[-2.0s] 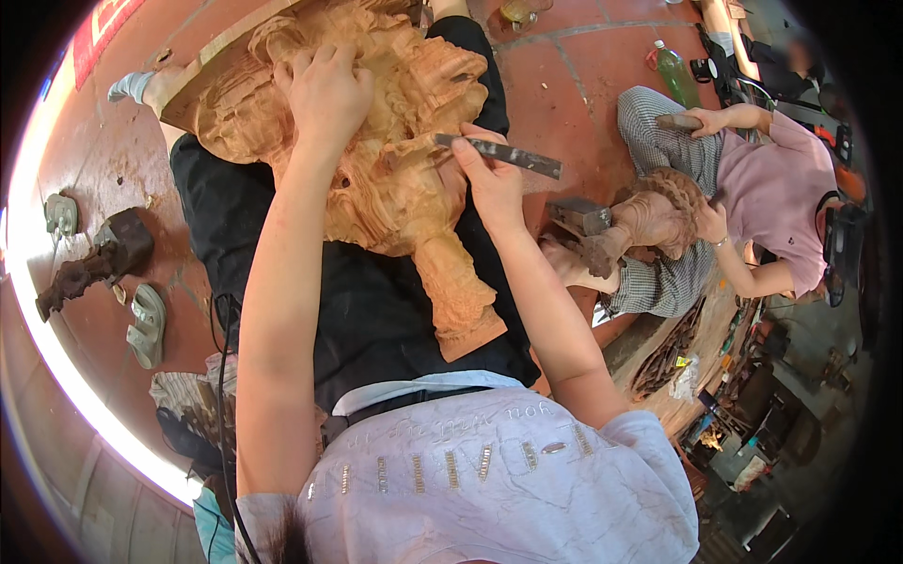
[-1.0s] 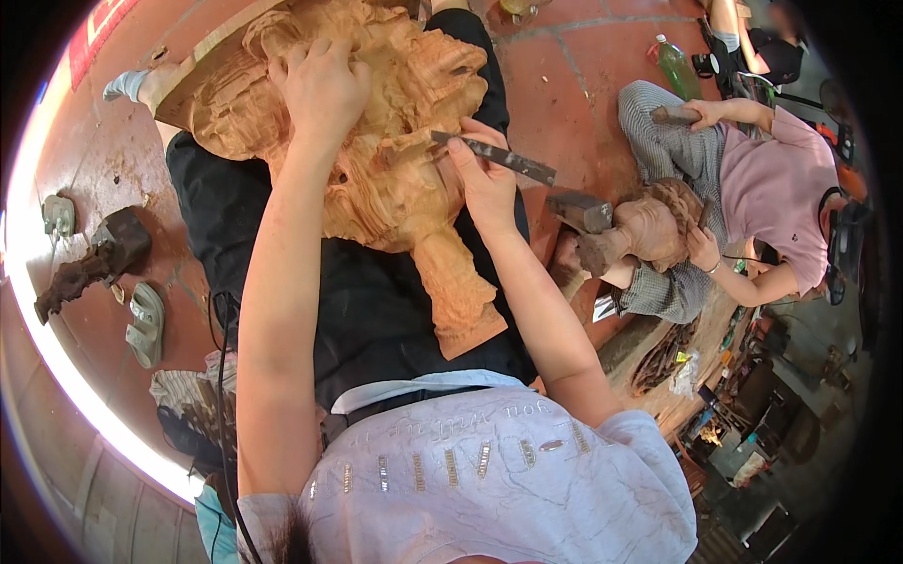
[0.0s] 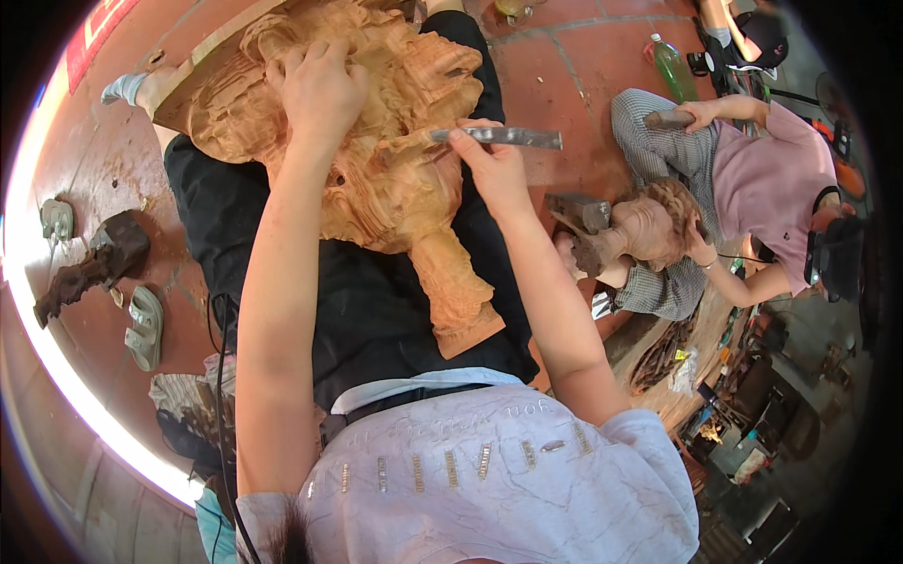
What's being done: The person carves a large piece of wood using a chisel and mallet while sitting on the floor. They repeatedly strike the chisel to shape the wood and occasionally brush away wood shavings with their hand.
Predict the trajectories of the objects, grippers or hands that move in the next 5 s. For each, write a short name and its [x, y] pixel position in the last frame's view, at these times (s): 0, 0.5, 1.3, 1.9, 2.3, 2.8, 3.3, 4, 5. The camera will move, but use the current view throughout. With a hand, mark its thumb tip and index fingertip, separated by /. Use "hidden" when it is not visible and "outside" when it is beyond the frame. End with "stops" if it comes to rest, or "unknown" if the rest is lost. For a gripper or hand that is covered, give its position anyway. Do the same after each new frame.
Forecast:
flat steel chisel: [497, 137] [498, 110] [469, 86] [482, 98] [493, 96] [493, 110] [502, 117] [534, 156] [520, 172]
left hand: [345, 64]/[343, 51] [350, 68]/[343, 51] [348, 64]/[342, 49] [349, 67]/[344, 51] [345, 66]/[343, 50] [351, 68]/[344, 52] [345, 68]/[343, 53] [349, 67]/[344, 52] [393, 282]/[407, 251]
right hand: [457, 134]/[455, 134] [453, 118]/[451, 123] [434, 111]/[441, 116] [443, 116]/[445, 121] [446, 114]/[446, 119] [450, 120]/[448, 128] [454, 124]/[455, 129] [503, 145]/[499, 149] [486, 159]/[475, 152]

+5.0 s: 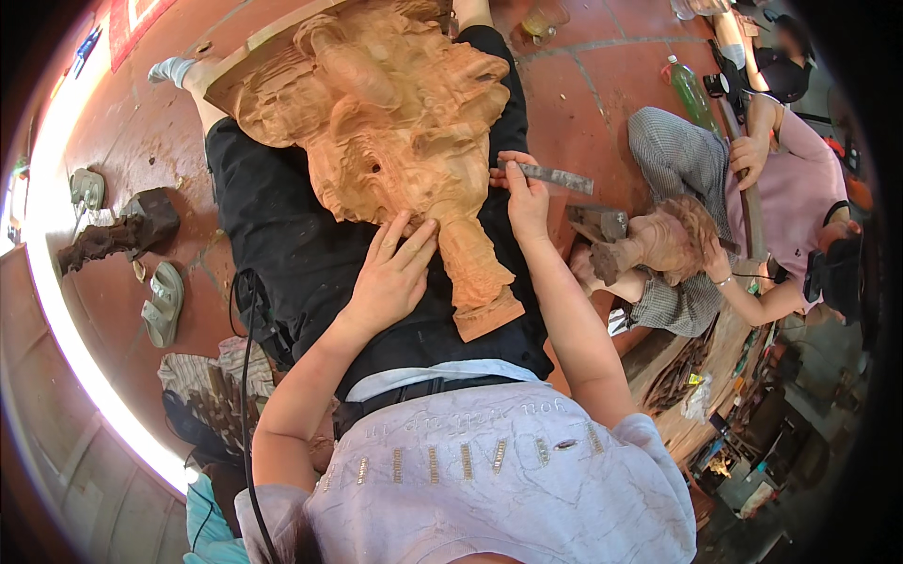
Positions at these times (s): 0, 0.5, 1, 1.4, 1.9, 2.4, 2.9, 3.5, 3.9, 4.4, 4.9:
flat steel chisel: [543, 175] [545, 168] [547, 168] [548, 172] [526, 83] [503, 86] [518, 72] [528, 65] [513, 96] [509, 101] [528, 89]
left hand: [419, 269]/[435, 239] [400, 231]/[400, 182] [404, 225]/[405, 174] [405, 254]/[419, 202] [409, 264]/[407, 256] [411, 254]/[413, 237] [407, 255]/[411, 234] [410, 252]/[411, 235] [411, 251]/[413, 232] stops
right hand: [512, 161]/[502, 156] [514, 158]/[503, 153] [512, 158]/[504, 152] [518, 153]/[513, 143] [493, 78]/[499, 72] [478, 79]/[486, 72] [476, 77]/[485, 70] [491, 67]/[494, 63] [489, 85]/[490, 78] [489, 93]/[490, 82] [495, 87]/[496, 78]

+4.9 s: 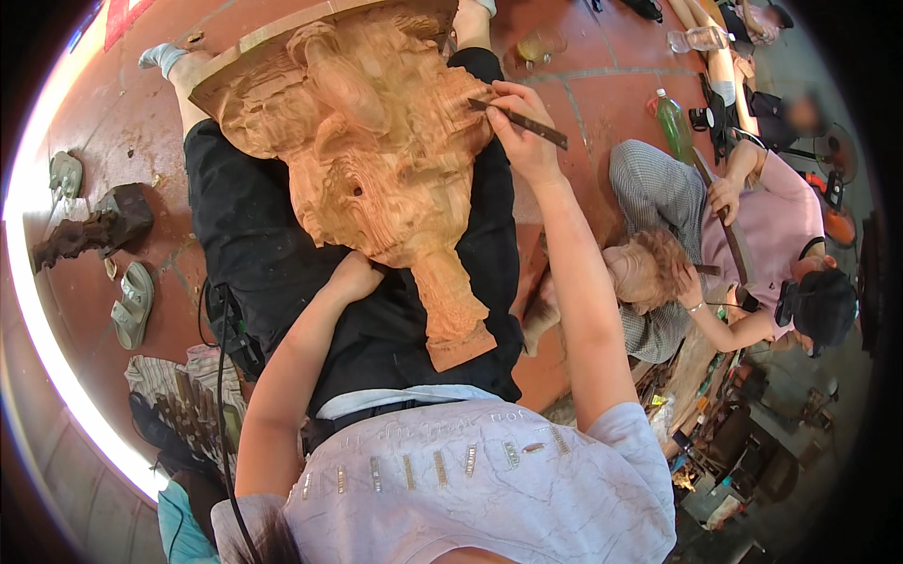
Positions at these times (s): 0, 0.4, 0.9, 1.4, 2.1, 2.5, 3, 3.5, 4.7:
flat steel chisel: [518, 121] [510, 124] [518, 114] [538, 107] [525, 97] [494, 116] [498, 121] [541, 133] [357, 208]
left hand: [382, 268]/[386, 247] [382, 264]/[389, 241] [385, 261]/[390, 238] [387, 260]/[392, 238] [386, 261]/[391, 239] [386, 260]/[391, 238] [384, 262]/[390, 240] [396, 302]/[404, 294] [364, 191]/[379, 207]
right hand: [485, 117]/[487, 108] [486, 112]/[488, 104] [490, 106]/[492, 100] [498, 100]/[499, 96] [489, 94]/[492, 90] [474, 107]/[481, 103] [473, 112]/[478, 106] [499, 152]/[498, 156] [529, 68]/[524, 75]

